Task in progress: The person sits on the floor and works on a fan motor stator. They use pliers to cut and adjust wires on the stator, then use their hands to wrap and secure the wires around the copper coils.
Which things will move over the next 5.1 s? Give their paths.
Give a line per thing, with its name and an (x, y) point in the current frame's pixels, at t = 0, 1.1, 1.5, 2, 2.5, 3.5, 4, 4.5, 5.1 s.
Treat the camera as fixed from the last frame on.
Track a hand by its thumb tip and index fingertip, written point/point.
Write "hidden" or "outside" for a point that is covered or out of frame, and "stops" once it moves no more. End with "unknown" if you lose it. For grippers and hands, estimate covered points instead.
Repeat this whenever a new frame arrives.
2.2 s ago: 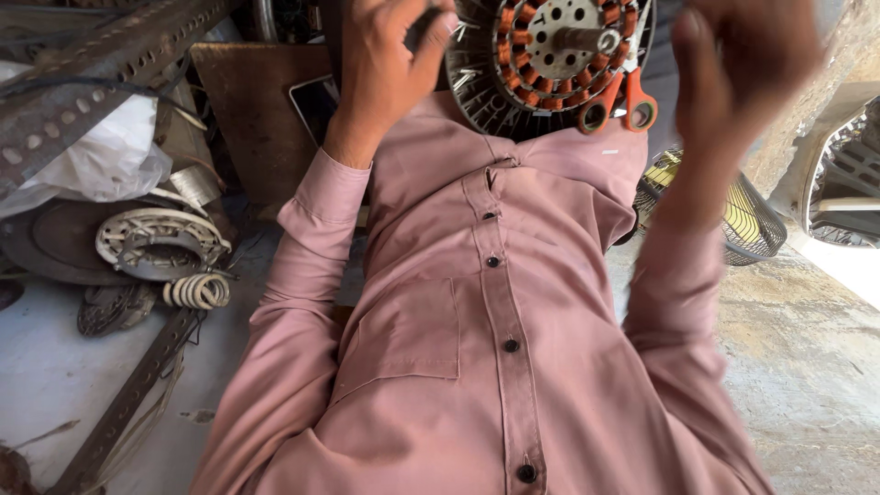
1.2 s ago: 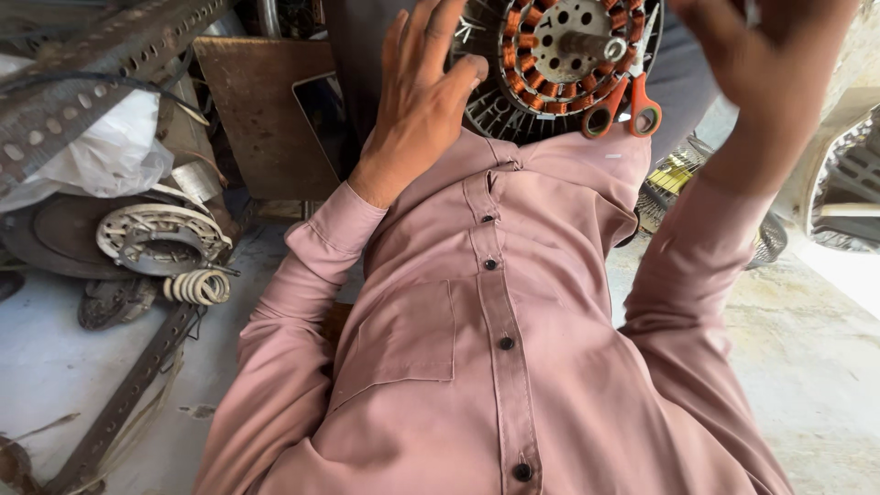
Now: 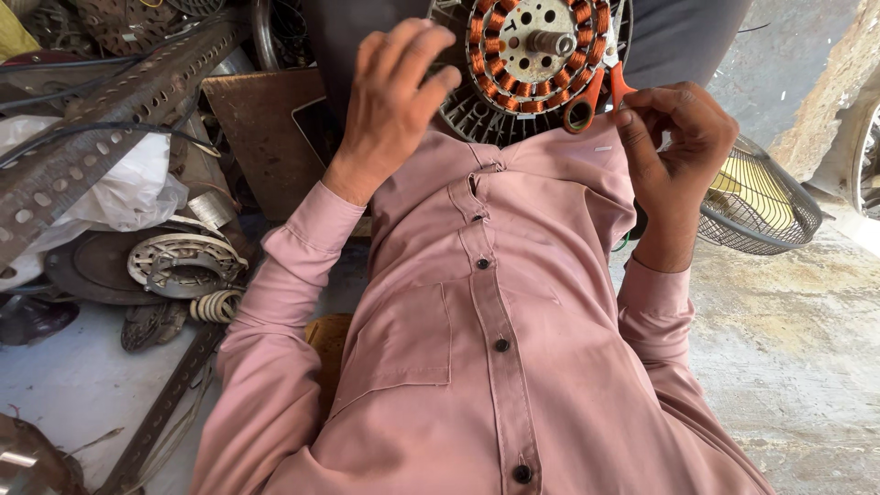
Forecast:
fan motor stator with copper coils: (536, 41) (542, 40) (538, 41) (535, 39) (535, 40) (543, 40) (546, 30) (553, 28) (540, 34)
small white insulation strip: hidden (584, 89) (589, 89) (577, 89) (547, 91) hidden hidden hidden hidden
small white insulation strip: hidden hidden hidden hidden hidden (458, 75) hidden hidden (615, 53)
left hand: (443, 79)/(444, 76) (544, 96)/(551, 81) (554, 88)/(556, 75) (554, 87)/(553, 73) (523, 104)/(521, 71) (454, 82)/(447, 79) (543, 113)/(532, 97) (567, 79)/(566, 65) (564, 67)/(568, 50)
right hand: (620, 105)/(628, 110) (594, 101)/(601, 96) (593, 94)/(601, 87) (583, 92)/(588, 87) (557, 96)/(566, 89) (586, 118)/(601, 113) (589, 108)/(594, 99) (637, 56)/(646, 49) (616, 57)/(617, 47)

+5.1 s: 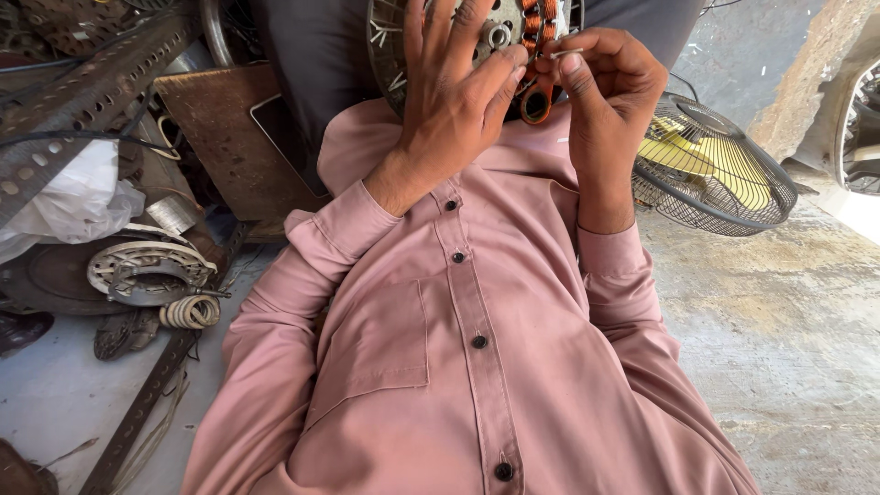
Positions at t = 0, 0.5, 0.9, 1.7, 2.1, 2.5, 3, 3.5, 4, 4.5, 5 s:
small white insulation strip: (565, 52) (553, 54) (535, 58) (525, 64) (527, 62) (512, 64) (509, 68) hidden hidden hidden hidden
left hand: (514, 68)/(517, 50) (517, 67)/(520, 48) (487, 67)/(490, 47) (498, 73)/(495, 54) (492, 75)/(479, 69) (486, 81)/(478, 68) (503, 79)/(507, 46) (489, 94)/(484, 68) (465, 70)/(455, 54) (499, 95)/(500, 74) (503, 94)/(505, 71)
right hand: (566, 56)/(567, 46) (556, 55)/(552, 47) (533, 64)/(537, 57) (526, 66)/(532, 57) (524, 61)/(529, 61) (518, 61)/(523, 59) (512, 72)/(523, 63) (544, 61)/(552, 48) (515, 92)/(530, 84) (515, 84)/(527, 80) (510, 91)/(522, 87)

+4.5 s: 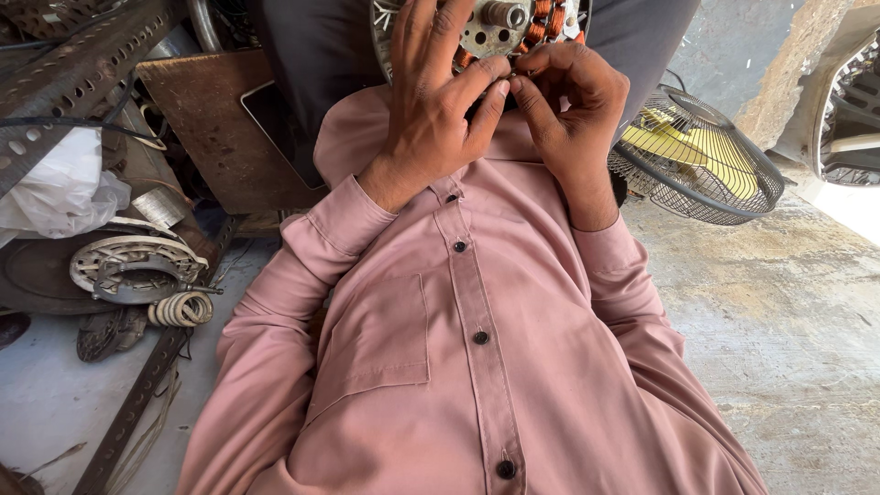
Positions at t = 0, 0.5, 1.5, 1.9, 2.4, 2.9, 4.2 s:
left hand: (499, 86)/(501, 64) (503, 85)/(505, 61) (502, 67)/(501, 49) (515, 71)/(508, 48) (519, 61)/(509, 55) (510, 53)/(527, 32) (499, 60)/(501, 44)
right hand: (516, 74)/(529, 70) (512, 82)/(524, 77) (516, 65)/(540, 45) (520, 62)/(526, 49) (526, 67)/(535, 65) (531, 71)/(532, 70) (520, 96)/(524, 84)

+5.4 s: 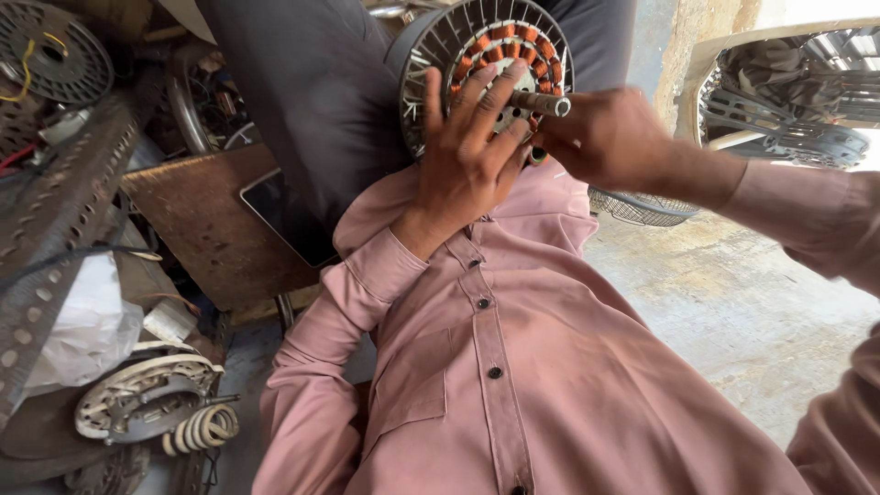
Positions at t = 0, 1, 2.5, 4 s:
fan motor stator with copper coils: (506, 85) (505, 84) (511, 91) (575, 94)
left hand: (526, 142)/(520, 126) (532, 147)/(529, 131) (535, 144)/(536, 137) (587, 115)/(580, 83)
right hand: (537, 140)/(544, 132) (539, 142)/(557, 145) (544, 140)/(542, 164) (632, 118)/(628, 121)

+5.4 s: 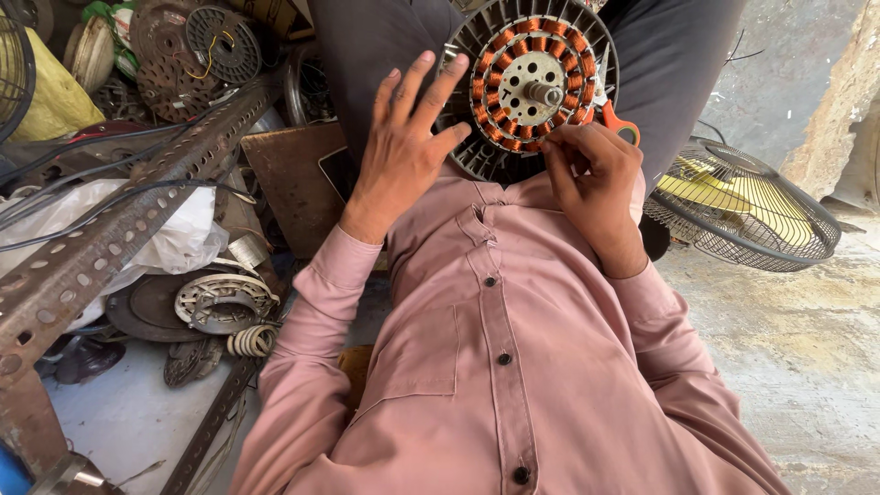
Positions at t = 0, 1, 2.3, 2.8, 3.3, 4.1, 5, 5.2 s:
left hand: (462, 135)/(464, 134) (521, 179)/(523, 174) (541, 133)/(551, 121) (538, 132)/(547, 118) (538, 132)/(546, 117) (443, 131)/(438, 129) (442, 128)/(429, 133) (438, 124)/(427, 126)
right hand: (549, 142)/(553, 138) (523, 194)/(523, 188) (587, 126)/(585, 116) (581, 128)/(581, 118) (568, 129)/(569, 120) (545, 140)/(550, 122) (581, 136)/(588, 131) (591, 136)/(598, 132)

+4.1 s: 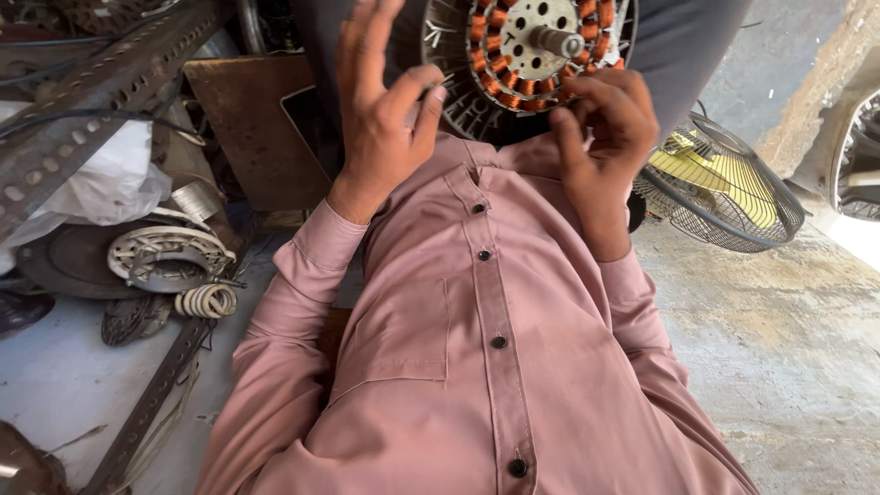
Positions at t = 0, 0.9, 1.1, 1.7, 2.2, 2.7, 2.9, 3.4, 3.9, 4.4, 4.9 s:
fan motor stator with copper coils: (542, 39) (530, 40) (527, 39) (538, 32) (538, 32) (541, 30) (542, 24) (550, 20) (556, 35) stops
small white insulation strip: hidden hidden hidden (534, 138) hidden hidden hidden hidden hidden (557, 166) (532, 148)
left hand: (441, 84)/(436, 81) (441, 79)/(424, 84) (436, 74)/(424, 75) (519, 134)/(519, 131) (489, 96)/(486, 93) (529, 84)/(536, 60) (544, 78)/(545, 71) (539, 66)/(535, 61) (553, 81)/(553, 72) (555, 167)/(550, 171) (524, 149)/(525, 139)
right hand: (557, 105)/(567, 85) (598, 105)/(606, 99) (608, 106)/(618, 102) (526, 149)/(535, 136) (656, 117)/(666, 110) (775, 80)/(793, 70) (753, 77)/(775, 63) (667, 81)/(682, 74) (652, 116)/(663, 116) (615, 138)/(628, 117) (629, 114)/(644, 65)

